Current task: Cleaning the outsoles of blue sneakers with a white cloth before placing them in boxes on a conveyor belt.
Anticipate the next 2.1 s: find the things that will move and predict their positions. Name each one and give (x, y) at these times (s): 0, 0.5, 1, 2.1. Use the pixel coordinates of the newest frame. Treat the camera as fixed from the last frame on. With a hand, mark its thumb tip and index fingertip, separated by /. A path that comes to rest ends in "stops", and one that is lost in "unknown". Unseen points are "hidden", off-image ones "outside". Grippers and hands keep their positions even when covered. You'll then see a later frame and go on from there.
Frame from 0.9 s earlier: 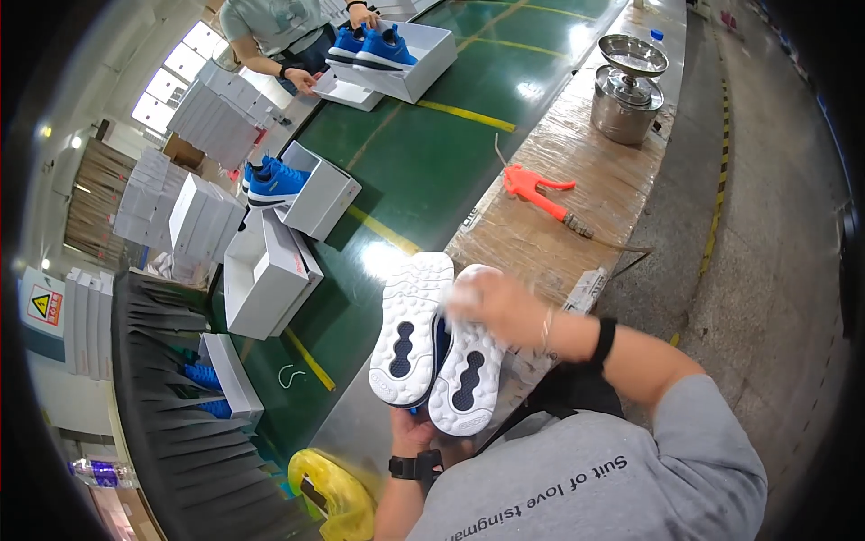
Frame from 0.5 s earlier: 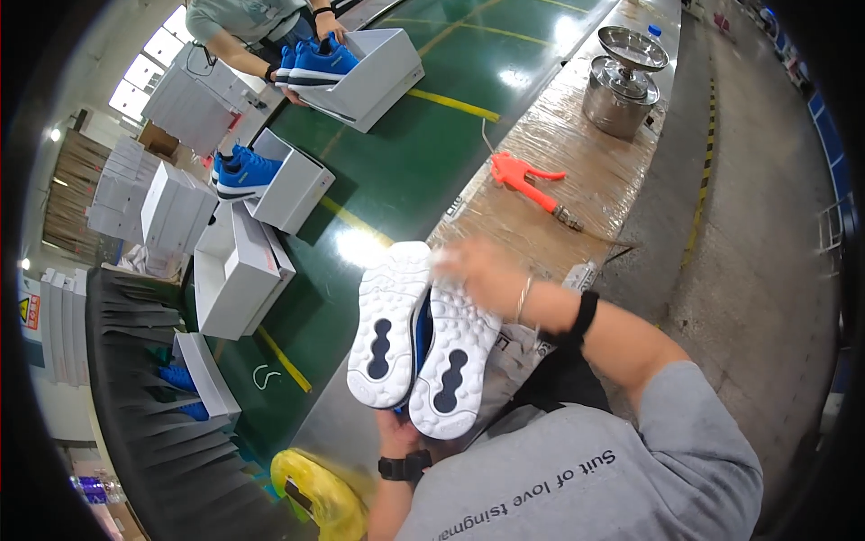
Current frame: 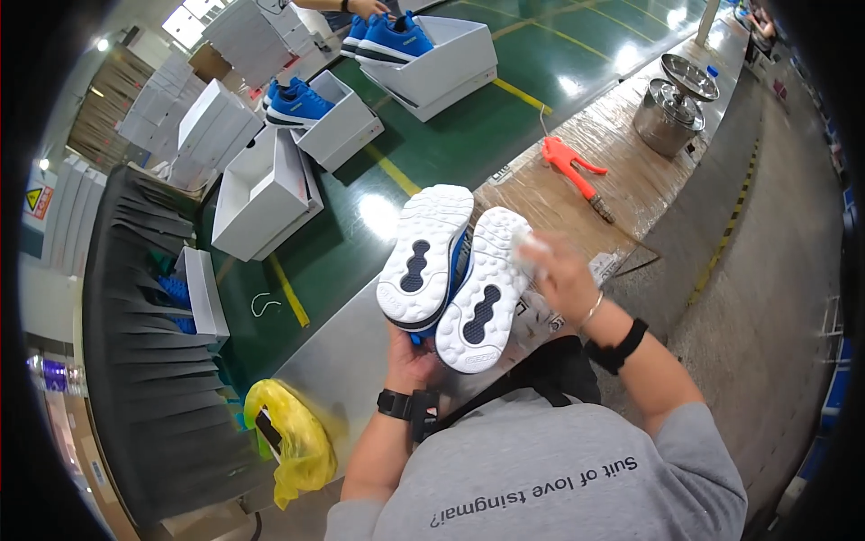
pair of blue sneakers with white soles: (454, 279) (466, 272) (470, 285) (199, 209)
small white cloth: (522, 242) (511, 215) (456, 191) (526, 239)
left hand: (397, 299)/(426, 295) (401, 293)/(437, 283) (406, 310)/(431, 305) (215, 250)/(189, 246)
right hand: (543, 275)/(518, 260) (526, 242)/(504, 222) (473, 202)/(451, 194) (541, 263)/(527, 245)

